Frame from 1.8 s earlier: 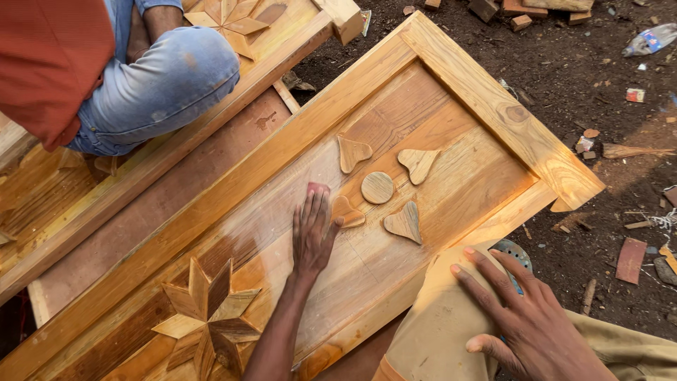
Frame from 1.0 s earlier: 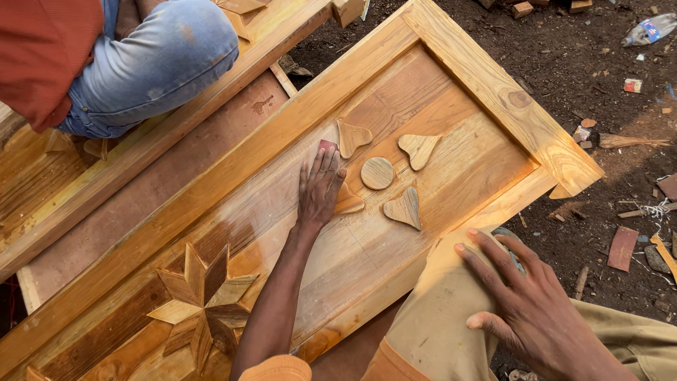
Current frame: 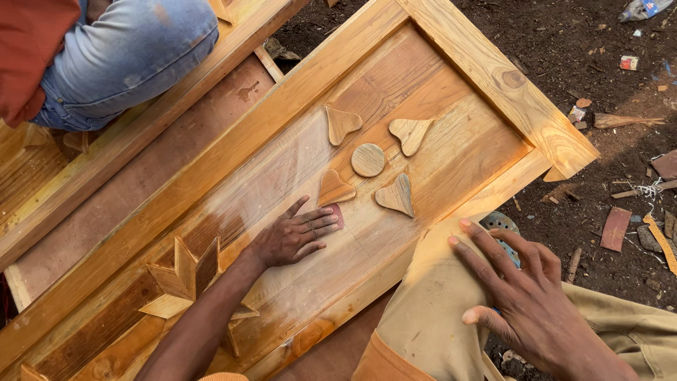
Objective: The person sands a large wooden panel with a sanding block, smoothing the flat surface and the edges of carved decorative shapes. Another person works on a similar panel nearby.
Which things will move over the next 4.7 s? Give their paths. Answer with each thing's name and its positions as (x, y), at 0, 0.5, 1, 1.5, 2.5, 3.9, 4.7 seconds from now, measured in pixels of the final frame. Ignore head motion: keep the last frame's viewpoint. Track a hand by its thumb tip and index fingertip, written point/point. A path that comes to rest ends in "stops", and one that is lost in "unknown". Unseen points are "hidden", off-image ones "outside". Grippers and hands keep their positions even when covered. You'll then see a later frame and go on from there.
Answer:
reddish sandpaper piece: (333, 217) (357, 229) (396, 236) (345, 279) (304, 309) (310, 229) (314, 229)
left hand: (324, 245)/(335, 225) (356, 269)/(367, 241) (392, 285)/(397, 245) (343, 308)/(357, 290) (314, 351)/(317, 311) (326, 253)/(317, 229) (341, 249)/(324, 227)
right hand: (467, 313)/(461, 240) (455, 316)/(452, 244) (457, 305)/(453, 238) (463, 263)/(457, 232) (472, 302)/(476, 237) (479, 303)/(484, 233) (477, 302)/(492, 234)

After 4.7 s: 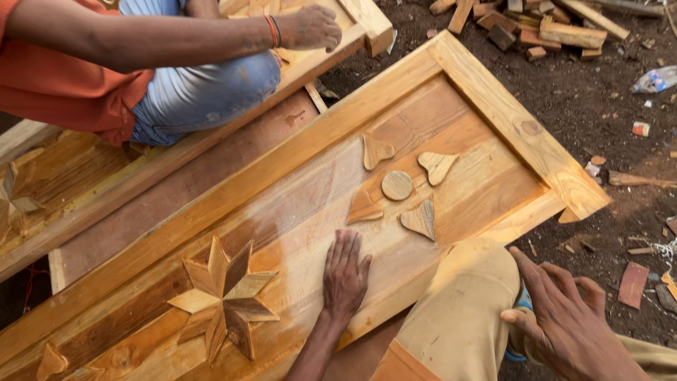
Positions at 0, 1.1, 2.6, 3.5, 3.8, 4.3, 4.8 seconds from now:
reddish sandpaper piece: (346, 235) (352, 267) (380, 223) (391, 162) (378, 138) (390, 153) (386, 159)
left hand: (370, 255)/(355, 234) (331, 230)/(307, 200) (225, 167)/(225, 191) (232, 170)/(233, 191) (235, 174)/(236, 195) (235, 178)/(239, 198) (238, 183)/(241, 200)
right hand: (504, 308)/(518, 250) (509, 296)/(519, 242) (382, 229)/(387, 201) (400, 188)/(388, 157) (393, 171)/(378, 138) (397, 170)/(387, 143) (381, 157)/(381, 134)

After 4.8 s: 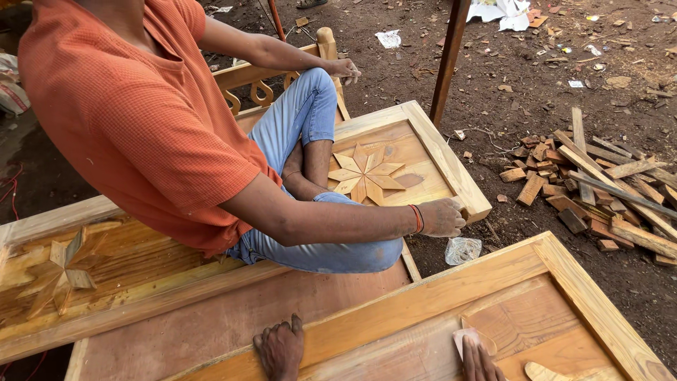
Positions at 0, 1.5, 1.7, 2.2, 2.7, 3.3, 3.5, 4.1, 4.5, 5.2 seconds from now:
reddish sandpaper piece: (465, 341) (479, 345) (476, 305) (463, 342) (461, 311) (468, 346) (463, 306) (489, 336) (464, 340) (465, 321)
right hand: (462, 339)/(467, 314) (482, 355)/(488, 322) (484, 345)/(487, 315) (472, 351)/(474, 319) (475, 349)/(473, 313) (480, 360)/(481, 323) (476, 354)/(481, 319) (493, 358)/(501, 326) (482, 364)/(477, 319) (478, 349)/(482, 321)

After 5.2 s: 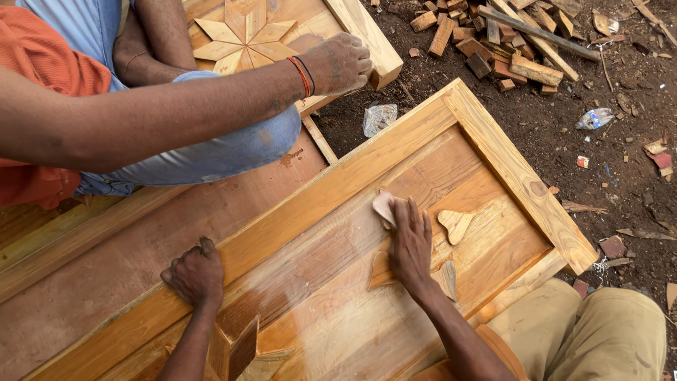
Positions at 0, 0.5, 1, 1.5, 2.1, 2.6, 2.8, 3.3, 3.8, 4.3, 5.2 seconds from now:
reddish sandpaper piece: (384, 206) (393, 229) (387, 221) (385, 190) (378, 228) (380, 217) (380, 193) (389, 211) (399, 204) (383, 206) (398, 198)
left hand: (205, 240)/(209, 268) (207, 240)/(211, 265) (208, 241)/(212, 266) (208, 241)/(211, 267) (208, 239)/(212, 264) (210, 239)/(214, 261) (207, 242)/(211, 266) (209, 246)/(214, 273) (207, 243)/(212, 268) (210, 242)/(214, 268) (218, 248)/(221, 268)
right hand: (398, 229)/(400, 203) (400, 237)/(403, 210) (400, 237)/(403, 208) (396, 221)/(398, 193) (390, 236)/(392, 207) (393, 231)/(395, 204) (392, 220)/(394, 194) (401, 230)/(403, 203) (406, 216)/(413, 197) (384, 215)/(394, 202) (394, 216)/(403, 191)

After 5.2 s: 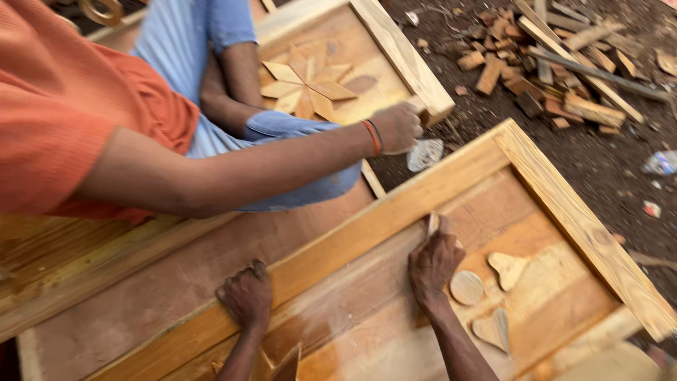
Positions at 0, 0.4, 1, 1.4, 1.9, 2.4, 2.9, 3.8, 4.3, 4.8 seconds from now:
reddish sandpaper piece: (435, 223) (431, 223) (420, 254) (420, 237) (423, 210) (425, 245) (468, 215) (424, 233) (430, 233) (443, 238)
left hand: (257, 261)/(256, 280) (258, 264)/(256, 284) (250, 265)/(251, 285) (248, 263)/(245, 282) (254, 255)/(255, 279) (253, 255)/(253, 279) (252, 255)/(253, 281) (260, 197)/(257, 219) (250, 263)/(249, 287) (249, 264)/(249, 288)
right hand: (429, 242)/(440, 217) (424, 243)/(435, 220) (421, 249)/(425, 229) (415, 250)/(430, 225) (423, 238)/(435, 213) (422, 246)/(438, 222) (462, 229)/(473, 208) (439, 248)/(432, 219) (450, 247)/(443, 219) (450, 245)/(446, 221)

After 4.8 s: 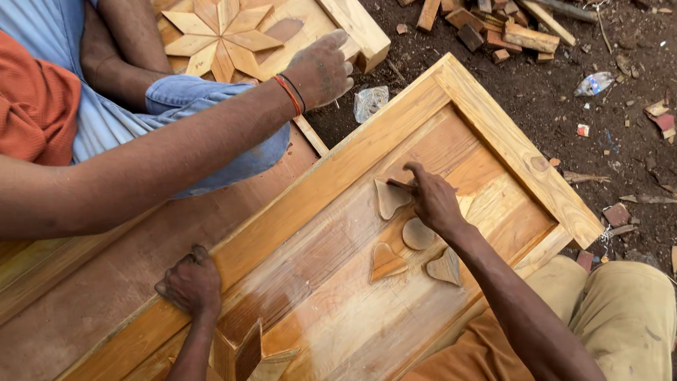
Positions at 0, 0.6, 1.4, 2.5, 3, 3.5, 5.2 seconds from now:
reddish sandpaper piece: (400, 185) (388, 182) (404, 190) (452, 188) (436, 187) (450, 171) hidden
left hand: (196, 247)/(203, 271) (196, 245)/(203, 268) (196, 245)/(203, 274) (193, 250)/(200, 277) (191, 254)/(197, 281) (186, 255)/(195, 284) unknown
right hand: (407, 191)/(401, 166) (406, 191)/(395, 169) (409, 189)/(401, 165) (416, 209)/(403, 194) (408, 213)/(401, 208) (413, 202)/(407, 196) unknown

